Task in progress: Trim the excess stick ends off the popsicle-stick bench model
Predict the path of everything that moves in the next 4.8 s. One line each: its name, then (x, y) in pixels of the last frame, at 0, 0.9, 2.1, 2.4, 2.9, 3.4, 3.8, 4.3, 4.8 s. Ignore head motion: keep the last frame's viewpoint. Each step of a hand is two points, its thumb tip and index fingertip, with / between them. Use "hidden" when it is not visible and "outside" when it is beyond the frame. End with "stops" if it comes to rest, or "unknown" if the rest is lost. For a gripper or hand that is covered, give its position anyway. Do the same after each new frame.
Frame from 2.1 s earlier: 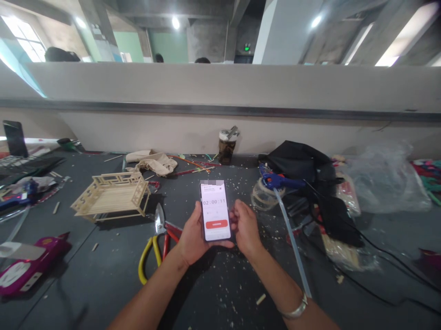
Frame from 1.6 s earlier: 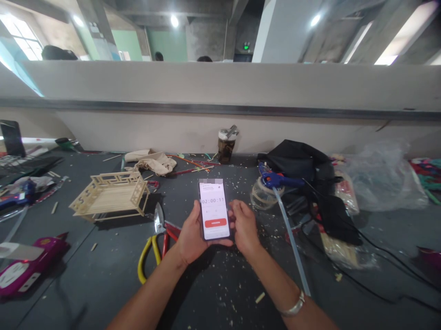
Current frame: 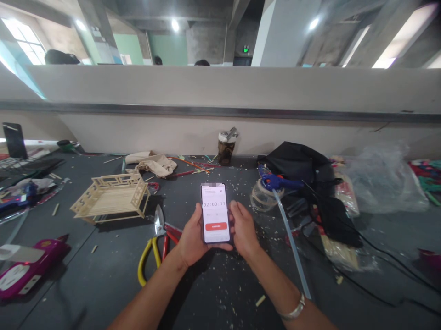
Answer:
right hand: (230, 201)/(228, 212) (233, 201)/(227, 200) stops

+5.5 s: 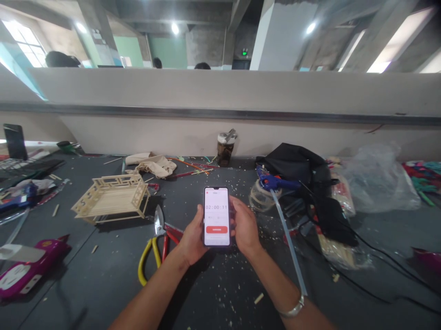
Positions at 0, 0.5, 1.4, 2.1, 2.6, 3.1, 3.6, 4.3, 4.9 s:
smartphone with a lit white screen: (216, 216) (216, 214) (220, 168) (225, 158) stops
left hand: (203, 205)/(226, 211) (205, 203)/(216, 205) (212, 159)/(214, 167) (217, 151)/(218, 159) (216, 151)/(218, 158) (212, 153)/(216, 159) (222, 201)/(226, 210) (221, 209)/(226, 211) (222, 206)/(227, 210)
right hand: (233, 201)/(224, 197) (233, 201)/(224, 194) (240, 200)/(234, 197) (235, 203)/(229, 199) (235, 203)/(228, 199) (233, 202)/(228, 199) (222, 210)/(222, 201) (223, 215)/(218, 205) (224, 214)/(219, 205)

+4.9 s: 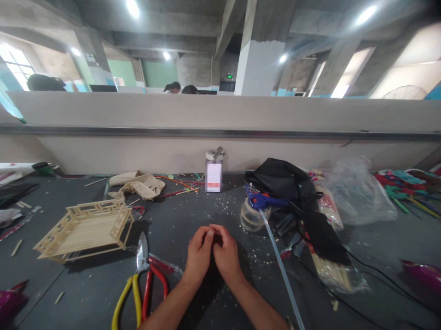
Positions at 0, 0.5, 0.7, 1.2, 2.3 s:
left hand: (212, 231)/(217, 234) (210, 229)/(216, 237) (210, 229)/(215, 237) (210, 233)/(208, 236) (205, 233)/(208, 240)

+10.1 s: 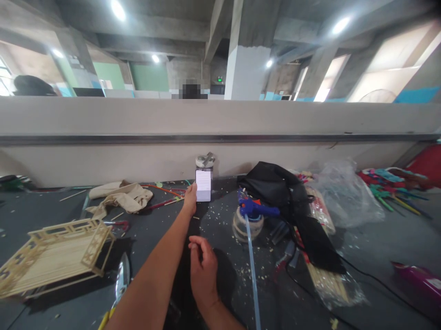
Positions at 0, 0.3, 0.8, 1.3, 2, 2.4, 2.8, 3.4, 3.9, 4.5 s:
smartphone with a lit white screen: (203, 185) (196, 192) (188, 236) (195, 241) (197, 243) (197, 245) (198, 246) stops
left hand: (197, 182)/(201, 186) (188, 188)/(194, 191) (177, 233)/(186, 233) (183, 237)/(191, 237) (185, 239)/(192, 239) (185, 240)/(192, 241) (187, 241)/(193, 241) stops
right hand: (196, 245)/(189, 242) (199, 244)/(193, 238) (219, 237)/(214, 228) (214, 236)/(209, 226) (214, 235)/(210, 228) (211, 235)/(210, 229) stops

